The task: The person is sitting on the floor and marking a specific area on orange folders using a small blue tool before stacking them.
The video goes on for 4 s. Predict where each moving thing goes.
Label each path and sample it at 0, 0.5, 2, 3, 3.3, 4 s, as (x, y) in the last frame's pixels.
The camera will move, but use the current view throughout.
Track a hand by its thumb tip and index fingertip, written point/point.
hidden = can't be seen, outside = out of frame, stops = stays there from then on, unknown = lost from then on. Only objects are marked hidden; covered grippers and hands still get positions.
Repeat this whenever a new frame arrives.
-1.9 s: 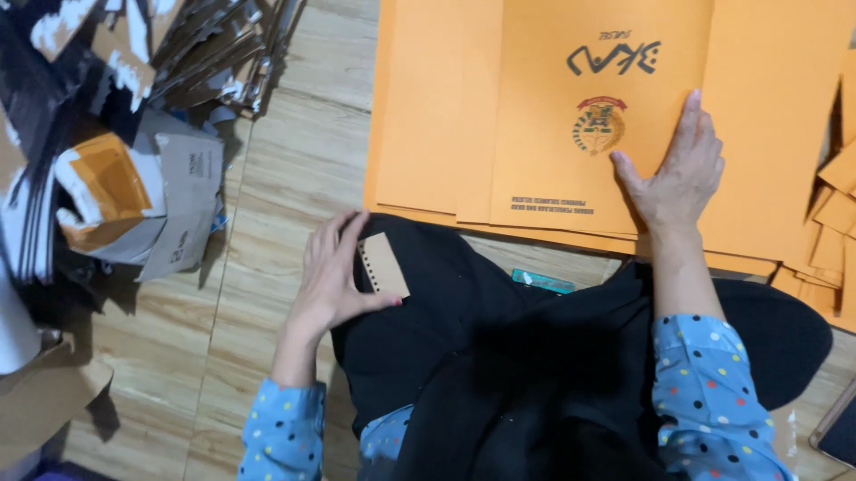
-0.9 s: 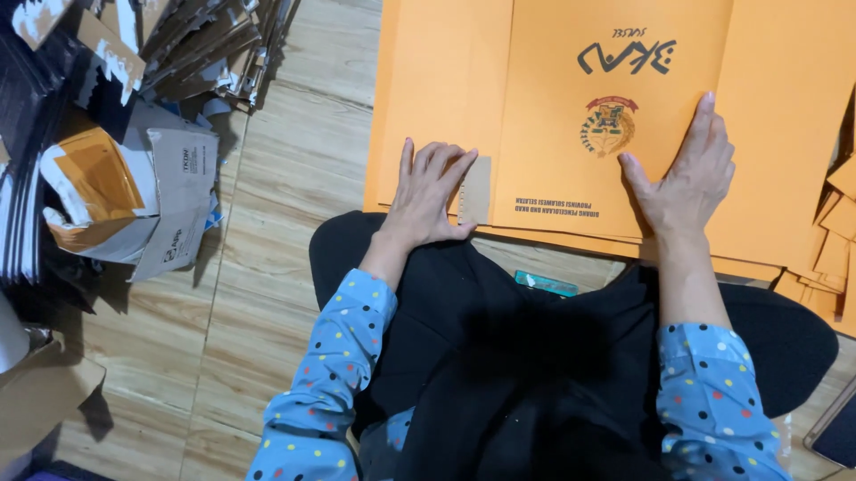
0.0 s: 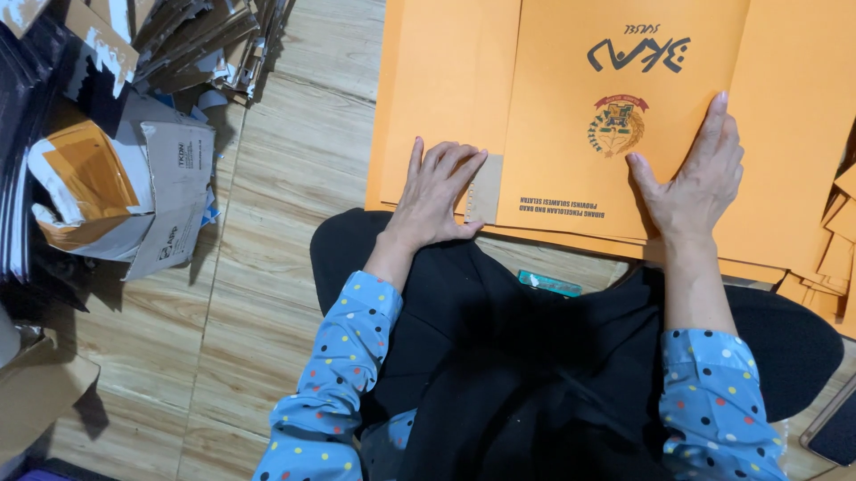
left hand: (477, 225)/(483, 151) (475, 224)/(493, 165) (500, 229)/(494, 173) (486, 231)/(496, 172) stops

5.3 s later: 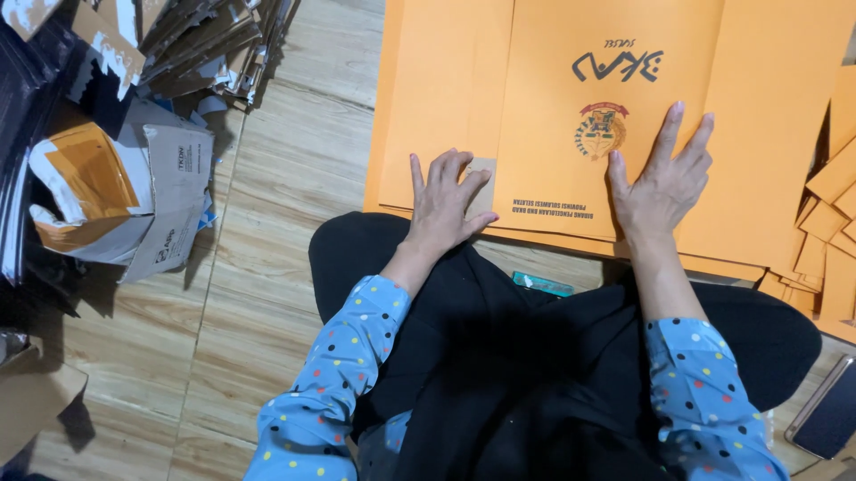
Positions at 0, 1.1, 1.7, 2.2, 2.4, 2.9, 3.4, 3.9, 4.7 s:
small perforated cardboard template: (481, 190) (485, 171) (493, 198) stops
orange folder with printed logo: (606, 102) (610, 100) (618, 102) (602, 98) (598, 95) (611, 89) (605, 97) (606, 97) (660, 129)
left hand: (493, 217)/(487, 177) (485, 212)/(477, 183) (504, 207)/(526, 162) (570, 213)/(584, 158) (568, 211)/(585, 157) (589, 179)/(600, 160) (563, 212)/(592, 167) (552, 201)/(595, 164) (578, 222)/(594, 202)
right hand: (613, 148)/(678, 109) (602, 154)/(660, 111) (598, 158)/(656, 113) (629, 195)/(701, 163) (652, 210)/(728, 187) (690, 95)/(782, 75) outside (674, 163)/(755, 111) (657, 255)/(734, 190)

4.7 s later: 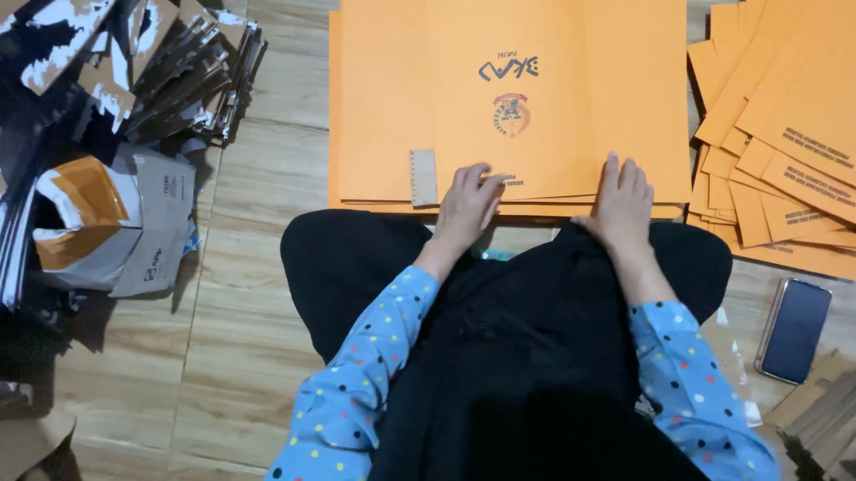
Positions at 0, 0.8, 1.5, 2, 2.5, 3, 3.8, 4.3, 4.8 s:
teal lighter: (498, 255) (554, 223) (615, 230) (581, 229) (627, 163) (622, 150) (529, 89) outside (534, 59)
orange folder with printed logo: (510, 91) (539, 119) (539, 119) (539, 119) (511, 113) (478, 89) (462, 54) stops
left hand: (496, 197)/(503, 176) (518, 252)/(504, 244) (547, 255)/(543, 253) (525, 276)/(516, 273) (558, 235)/(567, 212) (542, 211)/(549, 193) (496, 158)/(503, 122) (494, 158)/(496, 112) (493, 153)/(500, 116)
right hand: (574, 223)/(613, 157) (542, 220)/(556, 207) (599, 221)/(613, 214) (575, 223)/(586, 215) (628, 163)/(634, 157) (614, 156)/(626, 147) (533, 107)/(536, 92) outside (539, 80)/(545, 69)

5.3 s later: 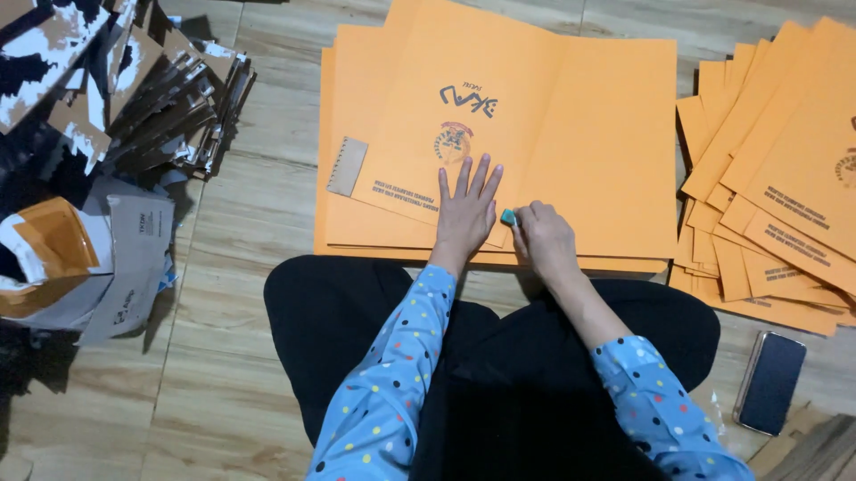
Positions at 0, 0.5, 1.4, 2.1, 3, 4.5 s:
teal lighter: (510, 218) (503, 251) (579, 260) (522, 255) (569, 37) (606, 220)
orange folder with printed logo: (461, 122) (459, 127) (478, 151) (479, 156) (465, 104) (480, 160)
left hand: (492, 202)/(500, 167) (491, 201)/(498, 169) (472, 290)/(465, 289) (493, 246)/(498, 228) (483, 221)/(487, 181) (486, 234)/(478, 199)
right hand: (514, 226)/(520, 215) (511, 252)/(517, 248) (569, 251)/(583, 242) (525, 256)/(526, 240) (569, 55)/(577, 51) (515, 237)/(532, 219)

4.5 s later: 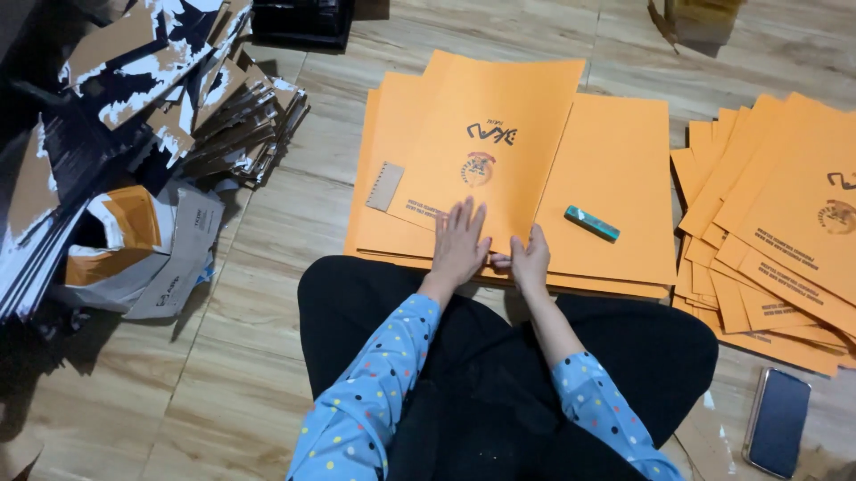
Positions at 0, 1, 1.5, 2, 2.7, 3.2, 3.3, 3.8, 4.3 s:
small perforated cardboard template: (385, 187) (385, 187) (385, 187) (385, 187) (385, 187) (385, 187) (385, 187) (385, 187) (419, 187)
teal lighter: (591, 223) (591, 223) (585, 209) (532, 234) (495, 283) (505, 296) stops
orange folder with printed logo: (484, 151) (816, 179) (810, 163) stops
orange folder with printed logo: (609, 174) (609, 174) (609, 174) (497, 150) (497, 156) (500, 159) (493, 163) (502, 166) (514, 192)
left hand: (485, 235)/(480, 204) (432, 233)/(424, 205) (435, 230)/(423, 201) (455, 246)/(456, 224) (450, 237)/(451, 232) (447, 238)/(445, 237) (447, 247)/(446, 238) (392, 220)/(379, 197) (419, 206)/(404, 173)
right hand: (511, 236)/(527, 224) outside (587, 217)/(602, 201) (532, 253)/(538, 238) (502, 292)/(503, 279) (594, 207)/(591, 215) (611, 209)/(615, 226) (678, 221)/(682, 231) (650, 211)/(658, 219)

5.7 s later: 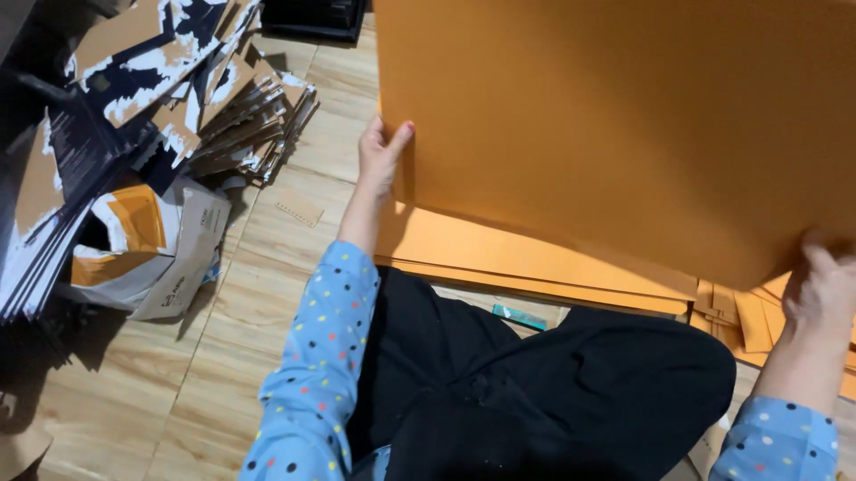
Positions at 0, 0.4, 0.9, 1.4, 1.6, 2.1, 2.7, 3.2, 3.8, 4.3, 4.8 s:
small perforated cardboard template: (300, 208) (300, 208) (300, 208) (300, 208) (300, 208) (300, 208) (300, 208) (300, 208) (307, 199) (418, 230) (422, 230)
orange folder with printed logo: (622, 114) (597, 117) (615, 107) (590, 182) (567, 188) (510, 183) (516, 183) stops
left hand: (409, 128)/(405, 113) (402, 148)/(389, 125) (423, 177)/(416, 157) (441, 232)/(439, 217) (447, 238)/(433, 221) (449, 235)/(439, 236) (439, 228)/(432, 225) (341, 208)/(323, 193) (327, 227)/(298, 189) (428, 275)/(432, 218) (431, 283)/(430, 216)
right hand: (816, 235)/(821, 223) (787, 229)/(801, 214) (748, 253)/(763, 248) (739, 217)/(741, 209) (597, 214)/(600, 211) (450, 250)/(467, 236) (528, 229)/(571, 184) (521, 230)/(564, 185) (529, 234)/(566, 184) stops

